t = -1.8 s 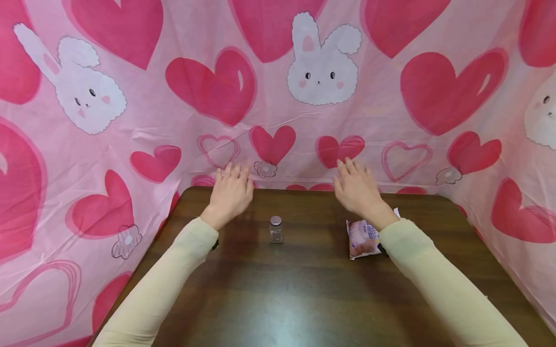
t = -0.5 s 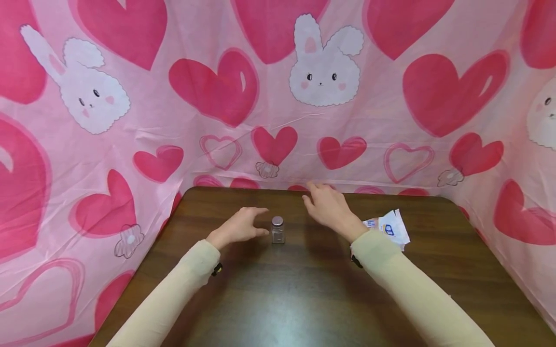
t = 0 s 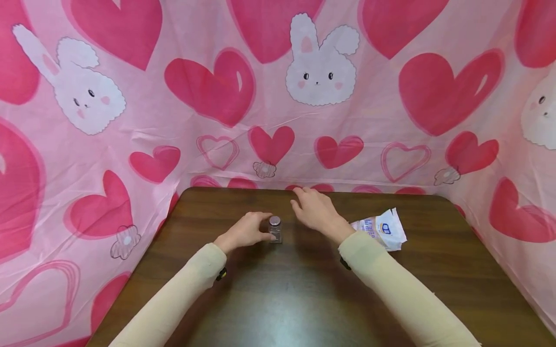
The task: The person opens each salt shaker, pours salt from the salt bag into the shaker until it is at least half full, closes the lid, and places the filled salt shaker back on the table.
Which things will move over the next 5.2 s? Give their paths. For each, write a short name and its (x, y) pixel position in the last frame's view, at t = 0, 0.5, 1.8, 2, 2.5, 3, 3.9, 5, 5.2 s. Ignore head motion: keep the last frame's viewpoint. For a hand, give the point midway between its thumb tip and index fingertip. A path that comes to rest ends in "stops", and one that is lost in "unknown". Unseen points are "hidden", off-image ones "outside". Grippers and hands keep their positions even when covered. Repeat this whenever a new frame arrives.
right hand: (292, 198) (283, 205) (270, 225) stops

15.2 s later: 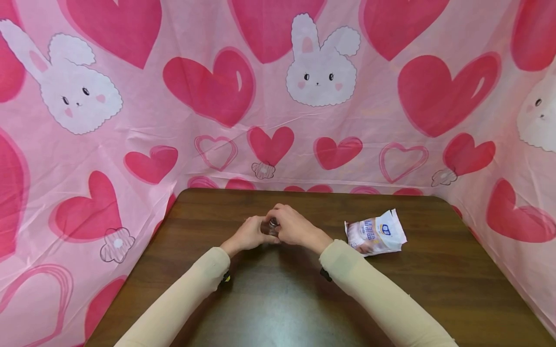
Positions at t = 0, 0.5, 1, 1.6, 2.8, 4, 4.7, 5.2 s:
round silver shaker lid: (274, 221) (277, 219) (282, 219) (286, 219) (298, 230) (311, 239) (326, 250) (336, 255)
left hand: (279, 237) (279, 236) (278, 236) (277, 236) (272, 233) (256, 242) (257, 247) (257, 248)
right hand: (270, 229) (274, 225) (277, 225) (281, 226) (292, 233) (307, 243) (322, 254) (334, 260)

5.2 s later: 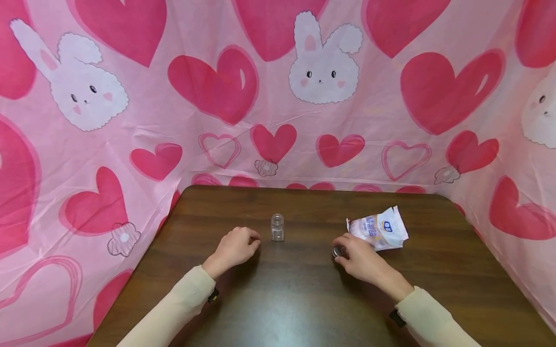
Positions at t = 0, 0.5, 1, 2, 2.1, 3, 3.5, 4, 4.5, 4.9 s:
round silver shaker lid: (338, 252) (349, 257) (356, 260) (366, 265) (368, 266) (376, 273) (379, 277) (383, 279) stops
right hand: (335, 256) (346, 261) (353, 264) (363, 272) (365, 272) (373, 279) (376, 283) (380, 286) (378, 284) (389, 273)

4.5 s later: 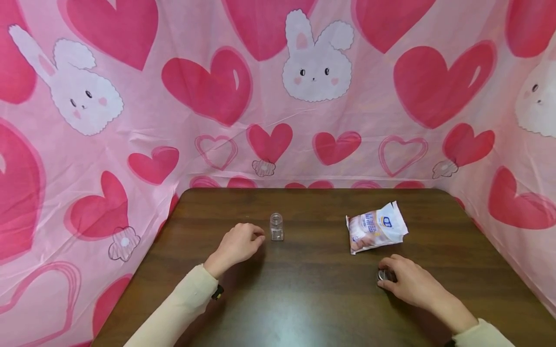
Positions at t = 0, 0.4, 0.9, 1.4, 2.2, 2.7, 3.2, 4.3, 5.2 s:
white printed salt bag: (376, 227) (376, 227) (376, 227) (376, 227) (376, 228) (375, 228) (367, 231) (359, 235) (351, 236)
left hand: (264, 239) (264, 238) (264, 238) (263, 239) (262, 238) (264, 238) (266, 239) (268, 240) (280, 244)
right hand: (379, 280) (389, 269) (410, 251) (411, 228) (406, 229) (405, 231) (393, 240) (388, 244) (366, 229)

